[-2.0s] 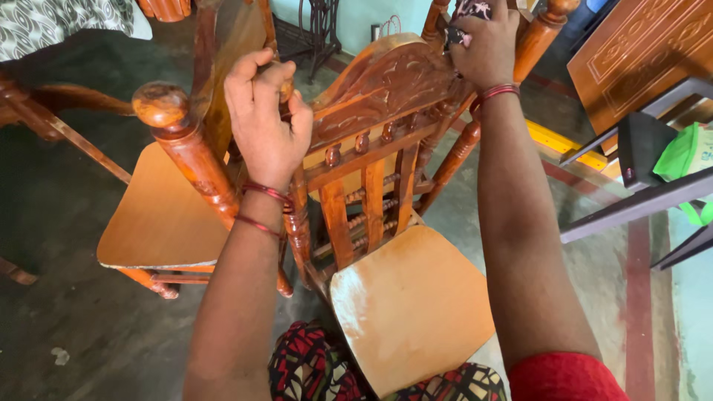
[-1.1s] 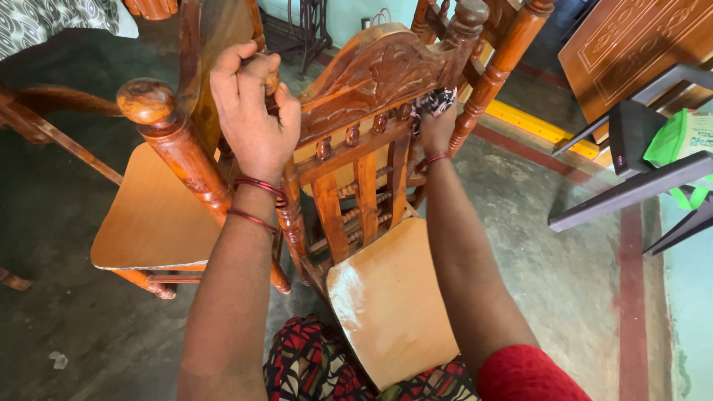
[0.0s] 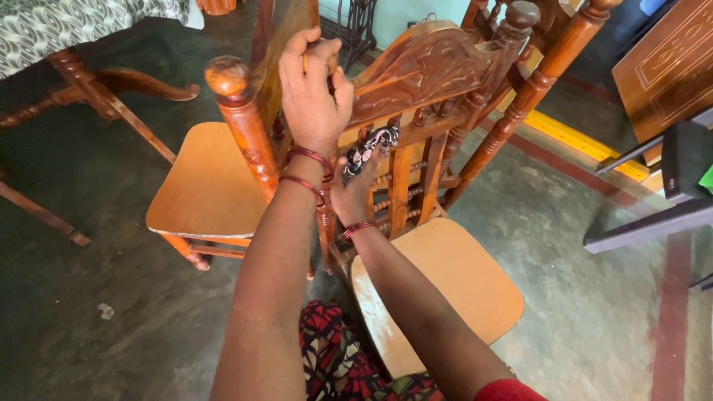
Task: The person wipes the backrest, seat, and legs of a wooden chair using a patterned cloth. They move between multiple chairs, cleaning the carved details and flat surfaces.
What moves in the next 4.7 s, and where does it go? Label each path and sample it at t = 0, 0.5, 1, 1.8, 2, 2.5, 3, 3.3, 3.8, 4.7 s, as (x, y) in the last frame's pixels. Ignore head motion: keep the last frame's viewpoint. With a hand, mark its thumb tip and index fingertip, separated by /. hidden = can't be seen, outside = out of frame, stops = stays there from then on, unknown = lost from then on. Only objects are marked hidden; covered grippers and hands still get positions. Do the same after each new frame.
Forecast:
black and pink patterned cloth: (370, 150) (365, 182) (348, 202) (330, 180) (345, 218) (403, 94) (385, 108) (437, 84) (392, 135) (384, 216)
left hand: (335, 72)/(335, 44) (351, 85)/(329, 43) (352, 90)/(342, 65) (341, 98)/(319, 79) (354, 102)/(314, 78) (350, 102)/(314, 84) (343, 96)/(311, 85) (342, 99)/(309, 83) (340, 97)/(305, 81) (333, 100)/(285, 78)
right hand: (340, 158)/(380, 144) (357, 190)/(367, 169) (344, 200)/(348, 190) (316, 224)/(317, 192) (339, 222)/(336, 212) (377, 101)/(411, 88) (356, 127)/(385, 105) (414, 90)/(442, 77) (376, 162)/(396, 136) (386, 229)/(386, 211)

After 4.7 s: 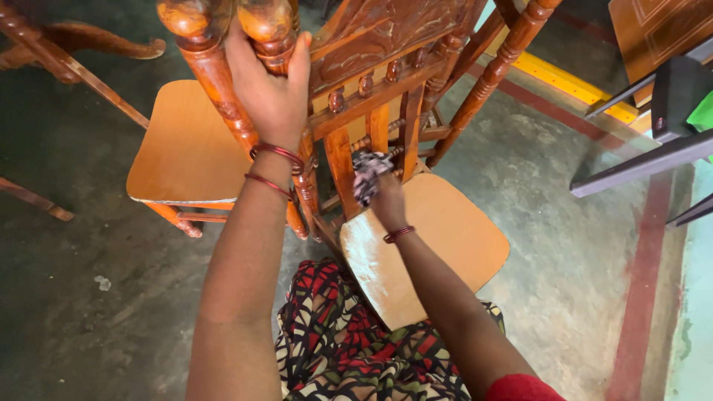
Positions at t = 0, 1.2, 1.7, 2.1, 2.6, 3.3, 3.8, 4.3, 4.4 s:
black and pink patterned cloth: (370, 175) (386, 129) (393, 221) (427, 102) (392, 163) (373, 159) (366, 220) (408, 179) (418, 176)
left hand: (304, 39)/(244, 12) (346, 127)/(338, 94) (339, 119)/(334, 92) (337, 120)/(334, 92) (333, 116)/(330, 87) (328, 108)/(329, 80) stops
right hand: (373, 188)/(372, 169) (390, 127)/(385, 118) (393, 206)/(395, 209) (430, 108)/(444, 87) (386, 172)/(402, 146) (367, 173)/(372, 150) (359, 240)/(359, 222) (410, 194)/(400, 177) (416, 190)/(409, 172)

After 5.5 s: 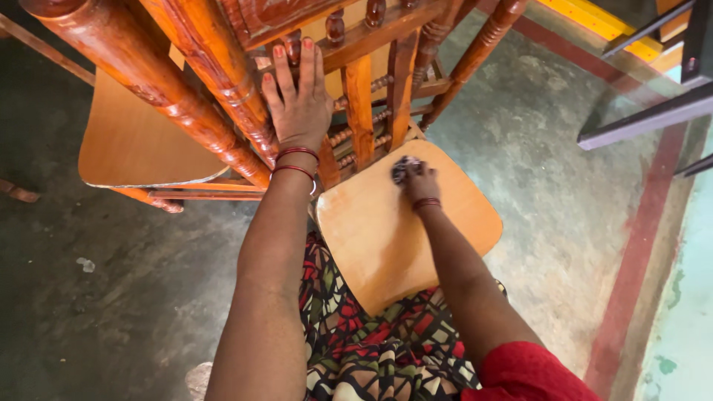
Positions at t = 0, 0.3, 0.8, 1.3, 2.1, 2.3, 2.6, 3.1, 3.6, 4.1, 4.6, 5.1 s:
black and pink patterned cloth: (404, 169) (434, 199) (406, 232) (358, 217) (458, 209) (404, 228) (341, 214) (337, 210) (306, 192) (312, 170) (320, 140) (361, 170)
left hand: (316, 84)/(310, 46) (339, 118)/(331, 76) (368, 244)/(349, 201) (370, 250)/(349, 205) (370, 250)/(350, 202) (372, 247)/(352, 202) (350, 216)/(335, 200) (334, 213)/(323, 198) (318, 217)/(309, 205) (339, 216)/(326, 199) (309, 162)/(320, 154) (328, 142)/(317, 119)
right hand: (404, 178)/(405, 163) (421, 208)/(439, 189) (411, 245)/(406, 226) (367, 231)/(361, 216) (443, 221)/(464, 207) (398, 249)/(409, 231) (341, 237)/(337, 215) (336, 234)/(328, 215) (310, 209)/(305, 196) (343, 258)/(336, 253) (312, 160)/(306, 142) (366, 175)/(369, 153)

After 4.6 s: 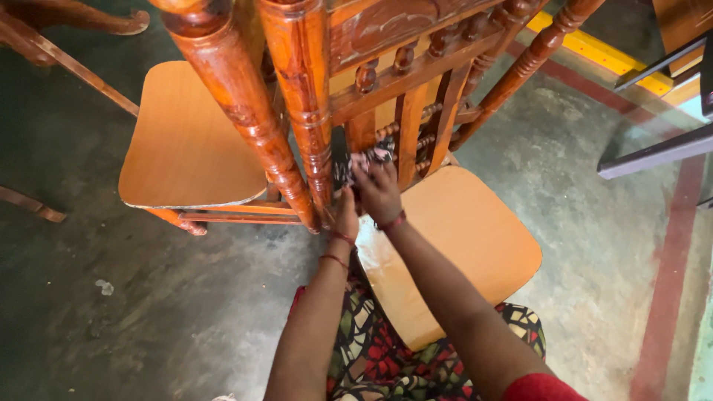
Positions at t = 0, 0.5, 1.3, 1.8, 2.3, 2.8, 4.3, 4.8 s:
black and pink patterned cloth: (364, 163) (393, 192) (388, 177) (404, 146) (419, 160) (430, 111) (431, 180) (452, 140)
left hand: (346, 185)/(353, 177) (373, 164)/(364, 143) (358, 174)/(378, 114) (361, 180)/(374, 118) (363, 177)/(375, 119) stops
right hand: (355, 181)/(353, 165) (399, 198)/(401, 177) (395, 184)/(395, 170) (393, 154)/(401, 144) (423, 160)/(435, 149) (420, 129)/(421, 104) (423, 190)/(422, 180) (437, 155)/(433, 142)

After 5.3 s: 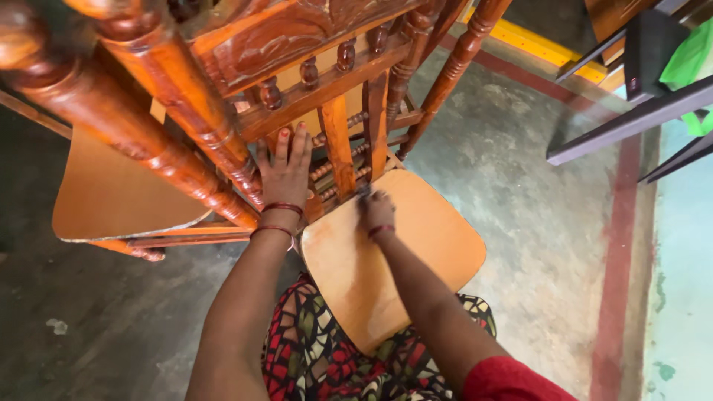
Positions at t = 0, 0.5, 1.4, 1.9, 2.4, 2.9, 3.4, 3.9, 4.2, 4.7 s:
black and pink patterned cloth: (365, 194) (339, 208) (310, 165) (210, 130) outside outside outside outside outside outside
carved wooden chair with worn seat: (344, 167) (344, 167) (344, 167) (364, 244) (330, 295) (305, 279) (294, 287) (318, 302) (320, 364) (321, 392)
left hand: (307, 176)/(309, 135) (301, 151)/(268, 118) (198, 122)/(177, 52) (107, 171)/outside (203, 129)/(178, 96) (52, 339)/(81, 287) (85, 342)/(122, 297) (171, 375)/(160, 348) outside outside
right hand: (365, 210)/(367, 203) (347, 205)/(356, 199) (320, 200)/(327, 165) (173, 186)/(198, 70) outside outside outside outside outside outside

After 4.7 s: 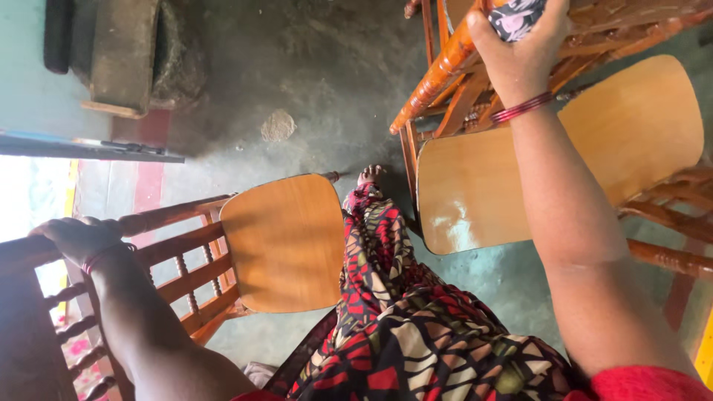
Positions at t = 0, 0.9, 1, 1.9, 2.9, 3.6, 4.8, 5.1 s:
black and pink patterned cloth: (517, 17) outside outside outside outside (489, 55) (505, 91) (526, 87)
carved wooden chair with worn seat: (485, 117) (492, 93) (497, 92) (546, 51) (496, 57) (505, 40) stops
wooden chair with slatted back: (223, 262) (315, 350) (335, 361) hidden hidden hidden hidden hidden
left hand: (129, 202)/(106, 202) (236, 267)/(213, 269) (272, 259)/(249, 258) outside outside (459, 78)/(460, 57) (458, 69)/(466, 50) (458, 70)/(466, 53)
right hand: (483, 29)/outside outside outside outside outside (489, 67)/(494, 53) (500, 93)/(514, 89) (506, 95)/(513, 80)

